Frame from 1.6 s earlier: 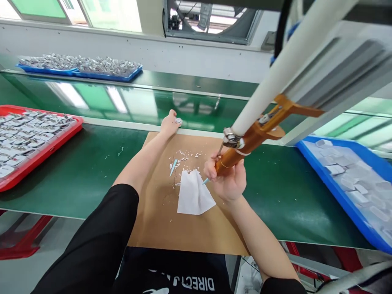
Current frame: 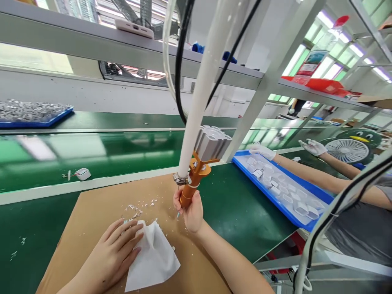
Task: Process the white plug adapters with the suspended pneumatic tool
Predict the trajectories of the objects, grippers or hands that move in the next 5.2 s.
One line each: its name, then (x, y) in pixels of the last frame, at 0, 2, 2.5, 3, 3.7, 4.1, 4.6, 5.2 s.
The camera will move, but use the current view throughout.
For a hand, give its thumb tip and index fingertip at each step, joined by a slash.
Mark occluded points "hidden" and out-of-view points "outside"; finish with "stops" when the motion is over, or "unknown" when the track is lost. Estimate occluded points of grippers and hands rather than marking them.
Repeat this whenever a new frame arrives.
left hand: (136, 243)/(146, 235) (191, 230)/(203, 212) unknown
right hand: (196, 189)/(176, 198) (195, 227)/(179, 242) (206, 226)/(177, 255) (191, 194)/(171, 214) (167, 200)/(139, 210) (183, 201)/(157, 228) (172, 210)/(163, 229) (172, 210)/(165, 227)

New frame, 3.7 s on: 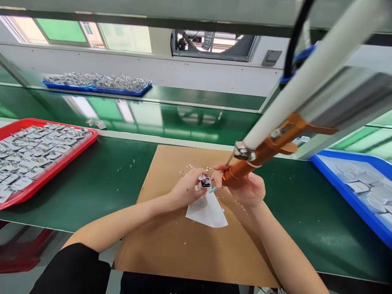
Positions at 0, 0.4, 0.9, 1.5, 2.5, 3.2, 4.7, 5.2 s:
left hand: (206, 189)/(207, 180) (211, 202)/(213, 196) (216, 209)/(205, 201) (216, 211)/(203, 202) (212, 207)/(212, 195) (213, 208)/(212, 194) unknown
right hand: (245, 169)/(214, 169) (265, 175)/(233, 188) (252, 178)/(237, 191) (253, 179)/(239, 191) (257, 175)/(241, 189) (257, 176)/(242, 185) (259, 165)/(232, 176) (255, 168)/(229, 177)

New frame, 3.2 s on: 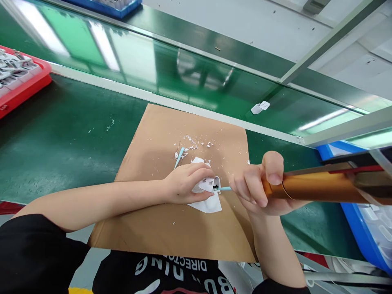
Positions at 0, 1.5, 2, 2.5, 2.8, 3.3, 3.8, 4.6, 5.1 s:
right hand: (316, 182)/(277, 188) (307, 159)/(258, 167) (299, 162)/(251, 168) (311, 162)/(251, 169) (319, 169)/(256, 173) (319, 183)/(258, 186) (320, 179)/(268, 185) (315, 177)/(269, 184) (318, 177)/(272, 189)

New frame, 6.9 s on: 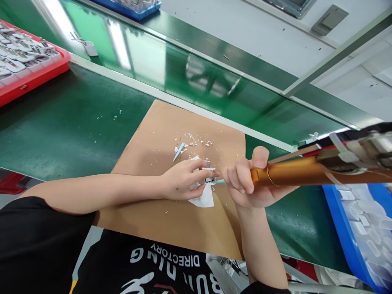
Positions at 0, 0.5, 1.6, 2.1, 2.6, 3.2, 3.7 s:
left hand: (202, 182)/(217, 175) (201, 174)/(214, 168) (213, 238)/(225, 237) outside (205, 178)/(207, 173) (205, 169)/(207, 171) (201, 173)/(212, 174)
right hand: (310, 176)/(260, 173) (318, 171)/(256, 169) (307, 160)/(254, 152) (316, 157)/(261, 147) (302, 156)/(252, 152) (311, 162)/(256, 159) (308, 161)/(254, 158)

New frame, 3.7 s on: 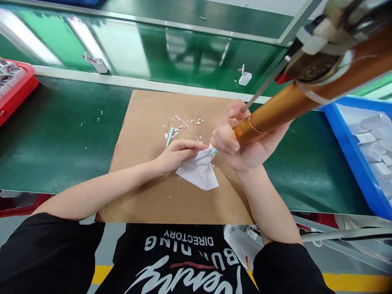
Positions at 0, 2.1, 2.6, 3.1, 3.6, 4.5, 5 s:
left hand: (197, 152)/(209, 150) (204, 124)/(202, 113) (207, 158)/(202, 147) (208, 156)/(203, 145) (209, 157)/(201, 147) stops
right hand: (299, 99)/(237, 115) (284, 98)/(226, 118) (305, 117)/(235, 128) (311, 119)/(252, 127) (289, 124)/(252, 126) (286, 122)/(250, 127) (270, 113)/(243, 123)

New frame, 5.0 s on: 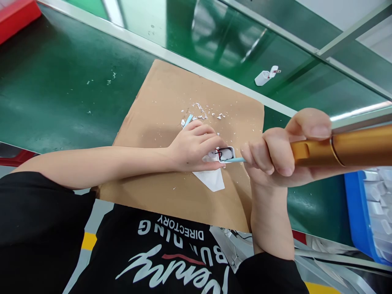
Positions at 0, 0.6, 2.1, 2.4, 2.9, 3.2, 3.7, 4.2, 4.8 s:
left hand: (225, 161)/(223, 147) (218, 156)/(228, 148) (222, 159)/(229, 144) (221, 159)/(227, 145) (216, 155)/(226, 146) (210, 145)/(221, 132) (227, 56)/(227, 44) (171, 33)/(170, 28) (209, 120)/(217, 110)
right hand: (369, 138)/(315, 138) (390, 137)/(314, 139) outside/(323, 142) outside/(320, 145) outside/(312, 136) outside/(299, 134) outside/(298, 137) outside/(295, 138) outside/(300, 139)

